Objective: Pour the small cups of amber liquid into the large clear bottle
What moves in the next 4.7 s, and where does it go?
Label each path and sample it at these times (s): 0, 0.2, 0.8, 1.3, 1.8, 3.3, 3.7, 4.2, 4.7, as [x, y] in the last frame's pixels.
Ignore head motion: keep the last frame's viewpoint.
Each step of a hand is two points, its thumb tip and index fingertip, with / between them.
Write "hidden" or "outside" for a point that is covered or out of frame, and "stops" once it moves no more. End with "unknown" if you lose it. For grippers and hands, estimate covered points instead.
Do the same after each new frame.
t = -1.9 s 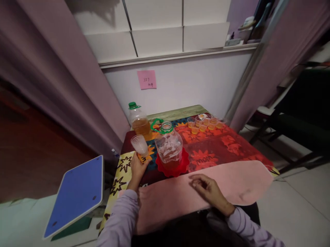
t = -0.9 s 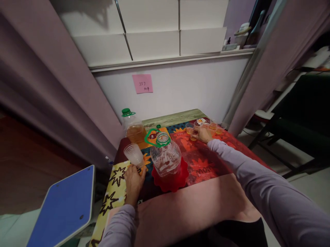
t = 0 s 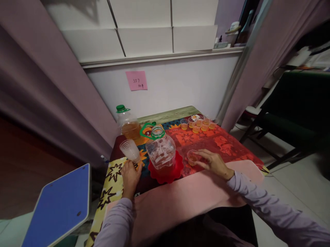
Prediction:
small clear plastic cup: [193, 158] [193, 158] [193, 158] [193, 158] [193, 158] [193, 158] [193, 158] [193, 157] [177, 122]
small clear plastic cup: [184, 125] [184, 125] [185, 131] [208, 152] stops
right hand: [196, 159]/[193, 154] [190, 129]/[188, 128] [186, 128]/[186, 130] [212, 155]/[209, 153] [204, 153]/[208, 148] [205, 152]/[210, 145] [209, 157]/[216, 147] [188, 160]/[192, 152] [171, 131]/[176, 117]

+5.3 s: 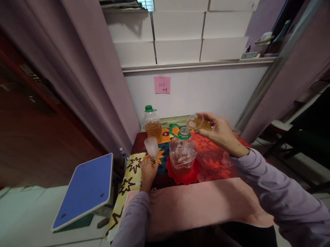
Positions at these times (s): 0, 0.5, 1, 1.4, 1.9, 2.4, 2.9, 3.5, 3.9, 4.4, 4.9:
small clear plastic cup: [199, 123] [199, 120] [197, 118] [194, 119] [192, 123] [242, 145] [229, 158] [209, 170] stops
small clear plastic cup: [228, 160] [228, 160] [228, 160] [228, 160] [228, 160] [228, 160] [228, 161] [209, 173] stops
small clear plastic cup: [216, 134] [216, 134] [216, 134] [216, 134] [216, 134] [216, 134] [216, 134] [216, 134] [214, 134] [211, 143] [208, 154]
right hand: [195, 130]/[195, 116] [199, 127]/[193, 112] [200, 124]/[191, 109] [198, 124]/[188, 110] [194, 126]/[183, 113] [234, 146]/[243, 135] [224, 161]/[230, 151] [211, 173]/[216, 155] [216, 135]/[216, 134] [214, 144]/[213, 146] [213, 145]/[212, 141]

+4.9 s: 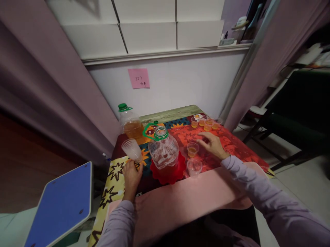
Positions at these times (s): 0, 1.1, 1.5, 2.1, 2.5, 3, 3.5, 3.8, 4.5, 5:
small clear plastic cup: [202, 123] [207, 149] [208, 150] [200, 143] [200, 141] [205, 150] [197, 162] stops
right hand: [197, 139]/[195, 135] [209, 150]/[211, 150] [202, 151]/[207, 147] [203, 146]/[199, 136] [203, 143]/[195, 136] [202, 153]/[211, 136] [195, 170]/[196, 154] [197, 168]/[196, 154] [192, 171]/[200, 153] [192, 156]/[193, 145]

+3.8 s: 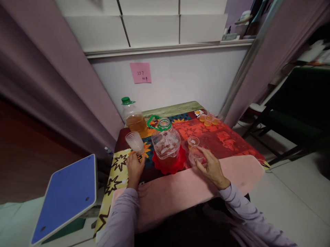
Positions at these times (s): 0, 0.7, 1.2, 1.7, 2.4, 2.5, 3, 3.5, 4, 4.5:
small clear plastic cup: [193, 143] [193, 143] [194, 143] [195, 129] [173, 112] [174, 112] [175, 109] [173, 110] [169, 114] [198, 124]
right hand: [197, 159]/[196, 146] [192, 162]/[200, 145] [192, 149]/[193, 139] [191, 133]/[192, 125] [171, 121]/[169, 105] [171, 120]/[169, 105] [175, 116]/[168, 101] [175, 116]/[165, 101] [172, 117]/[158, 105] [193, 129]/[201, 107]

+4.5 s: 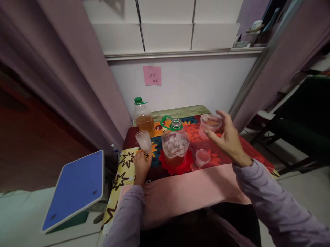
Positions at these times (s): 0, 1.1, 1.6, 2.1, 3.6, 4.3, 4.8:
small clear plastic cup: [210, 126] [201, 155] stops
small clear plastic cup: [216, 125] [216, 125] [216, 122] [211, 130] [202, 142] stops
small clear plastic cup: [209, 121] [209, 121] [209, 121] [209, 121] hidden [213, 145] [212, 146]
right hand: [204, 130]/[213, 109] [217, 127]/[223, 127] [207, 120]/[210, 121] [207, 132]/[209, 131] unknown

